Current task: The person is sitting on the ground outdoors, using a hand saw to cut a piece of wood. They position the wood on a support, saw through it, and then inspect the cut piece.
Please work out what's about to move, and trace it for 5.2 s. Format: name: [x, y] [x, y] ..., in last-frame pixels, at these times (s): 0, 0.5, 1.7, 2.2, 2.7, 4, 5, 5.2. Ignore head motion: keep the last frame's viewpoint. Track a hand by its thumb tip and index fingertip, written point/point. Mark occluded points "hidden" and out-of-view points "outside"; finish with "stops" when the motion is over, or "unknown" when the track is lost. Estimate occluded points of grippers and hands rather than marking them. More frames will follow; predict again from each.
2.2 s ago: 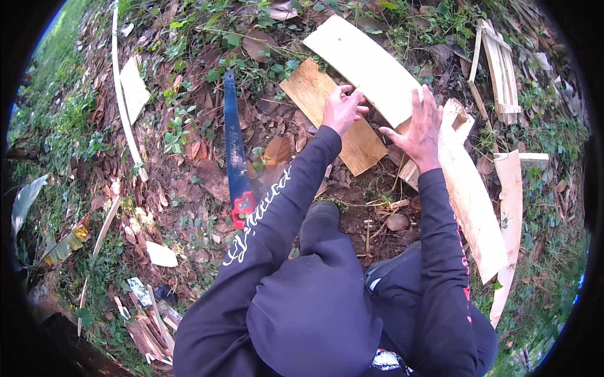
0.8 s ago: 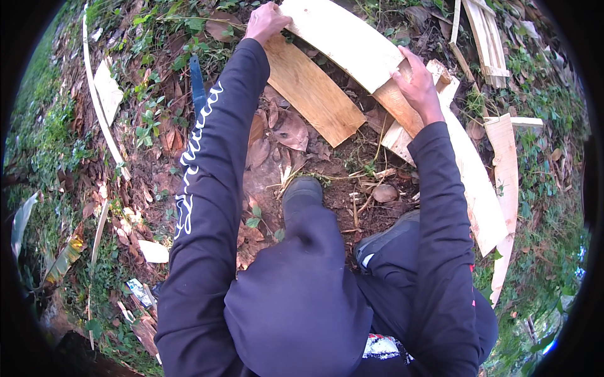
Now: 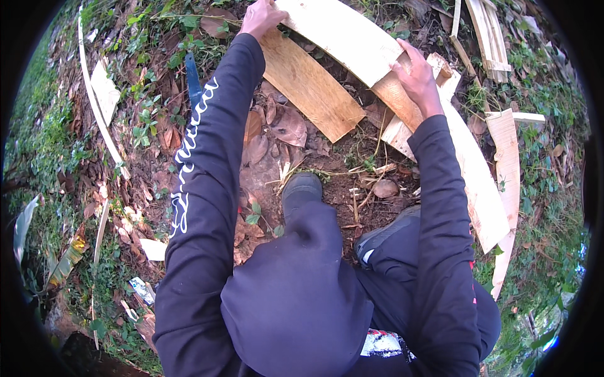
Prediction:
right hand: [394, 62]/[400, 40] [393, 61]/[400, 39] [390, 65]/[399, 38] [390, 70]/[399, 38] [389, 69]/[399, 38] [389, 73]/[398, 39] stops

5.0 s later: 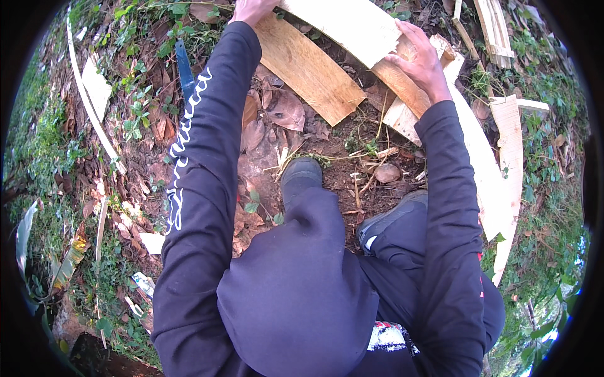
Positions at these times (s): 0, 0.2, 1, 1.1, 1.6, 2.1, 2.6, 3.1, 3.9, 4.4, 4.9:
left hand: outside outside outside outside outside [265, 2]/[263, 0] [265, 1]/outside [263, 1]/[259, 0] [265, 3]/[261, 2] [267, 4]/outside outside
right hand: [388, 55]/[397, 20] [386, 54]/[395, 19] [388, 55]/[398, 21] [386, 54]/[396, 19] [387, 54]/[398, 19] [390, 52]/[399, 20] [392, 49]/[404, 14] [392, 48]/[399, 20] [390, 46]/[399, 20] [389, 46]/[397, 19] [394, 44]/[400, 23]

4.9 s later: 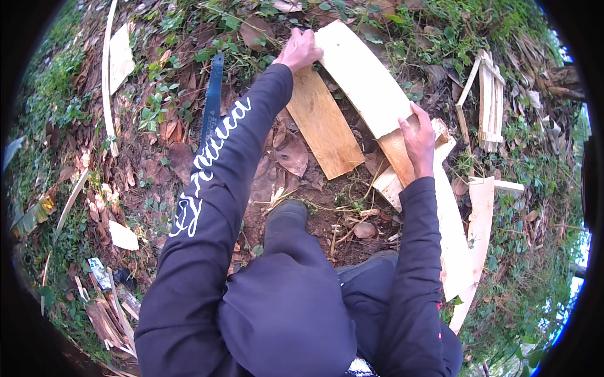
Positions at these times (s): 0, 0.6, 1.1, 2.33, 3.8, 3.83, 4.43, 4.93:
short pale wooden board: [365, 77] [368, 75] [366, 76] [362, 74] [371, 57] [373, 58] [373, 56] [380, 66]
long wooden plank: [400, 160] [400, 154] [400, 155] [429, 168] [413, 139] [414, 139] [419, 139] [419, 141]
left hand: [322, 51]/[313, 37] [325, 49]/[315, 39] [325, 50]/[315, 37] [371, 107]/[351, 101] [384, 109]/[397, 103] [383, 110]/[397, 104] [399, 114]/[401, 104] [340, 64]/[334, 63]
right hand: [403, 121]/[413, 104] [405, 119]/[415, 105] [404, 119]/[414, 104] [389, 160]/[407, 135] [408, 152]/[420, 136] [408, 152]/[420, 137] [414, 150]/[424, 134] [414, 152]/[423, 136]

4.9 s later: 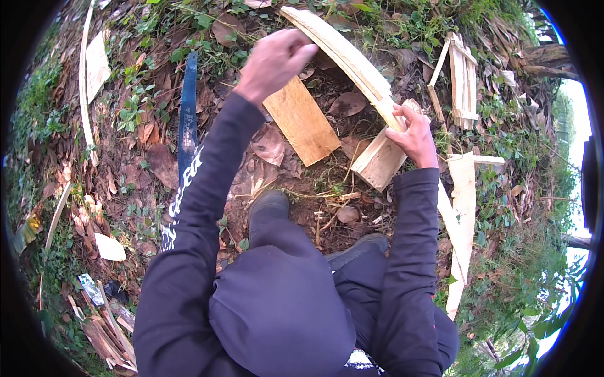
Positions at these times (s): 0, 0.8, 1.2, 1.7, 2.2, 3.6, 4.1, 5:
hand saw with red handle: [187, 132] [187, 132] [185, 139] [229, 90] [289, 79] [386, 96] [386, 101] [383, 104]
short pale wooden board: [349, 51] [349, 45] [358, 38] [357, 42] [367, 41] [372, 44] stops
long wooden plank: [394, 121] [397, 117] [404, 110] [403, 115] [404, 111] [392, 111] [392, 111] [398, 106]
left hand: [309, 50]/[304, 50] [206, 207]/[191, 203] [185, 210]/[175, 203] [206, 189]/[197, 166] [237, 180]/[234, 160] [330, 148]/[330, 125] [342, 146]/[339, 122] [332, 160]/[329, 135]
right hand: [389, 132]/[397, 116] [398, 127]/[392, 99] [407, 120]/[397, 97] [405, 120]/[401, 105] [404, 115]/[403, 102] [389, 129]/[390, 116] [390, 128]/[392, 115] [404, 122]/[402, 110]

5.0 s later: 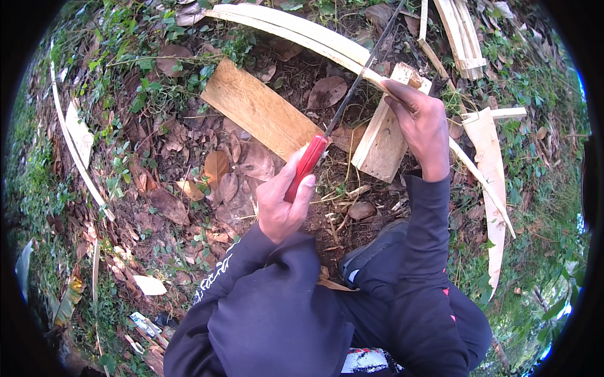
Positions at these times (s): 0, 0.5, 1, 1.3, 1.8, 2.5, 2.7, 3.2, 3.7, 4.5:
hand saw with red handle: [351, 92] [357, 78] [365, 75] [364, 75] [345, 105] [348, 115] [351, 109] [344, 106] [365, 81] [375, 67]
long wooden plank: [379, 82] [377, 84] [377, 85] [377, 86] [377, 85] [386, 76] [389, 75] [379, 78] stops
left hand: [312, 176]/[301, 146] [320, 162]/[309, 131] [333, 148]/[321, 115] [332, 150]/[320, 118] [301, 198]/[293, 170] [301, 205]/[293, 180] [302, 201]/[295, 173] [293, 208]/[285, 180] [333, 155]/[324, 122] [346, 136]/[335, 103]
right hand: [392, 100]/[386, 85] [388, 104]/[384, 88] [385, 104]/[382, 90] [385, 104]/[382, 90] [386, 104]/[382, 89] [398, 89]/[393, 74] [401, 85]/[396, 71] [381, 87]/[385, 77] [380, 91]/[385, 80] [378, 93]/[387, 84]

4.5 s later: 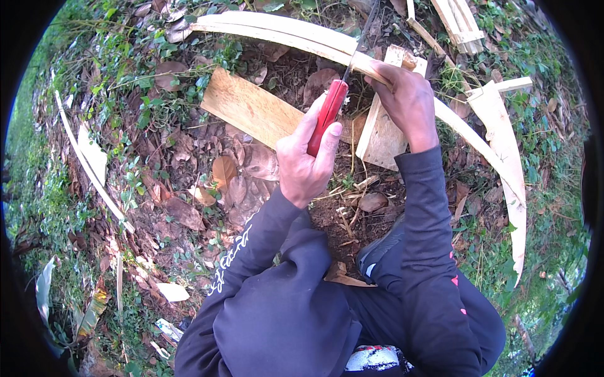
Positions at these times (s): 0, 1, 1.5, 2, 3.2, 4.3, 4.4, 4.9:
hand saw with red handle: [357, 52] [332, 107] [296, 105] [321, 77] [348, 95] [306, 86] [292, 94] [339, 100]
long wooden plank: [368, 66] [366, 58] [366, 62] [368, 65] [380, 105] [370, 113] [369, 112] [379, 95]
left hand: [337, 126]/[322, 95] [292, 214]/[281, 189] [265, 222]/[253, 197] [276, 210]/[262, 170] [308, 204]/[280, 143] [264, 201]/[261, 161] [256, 209]/[256, 168] [280, 186]/[274, 150]
right hand: [370, 79]/[378, 69] [370, 66]/[375, 59] [369, 71]/[373, 60] [406, 73]/[410, 65] [418, 95]/[418, 110] [389, 125]/[402, 110] [390, 126]/[397, 112] [393, 109]/[391, 95]

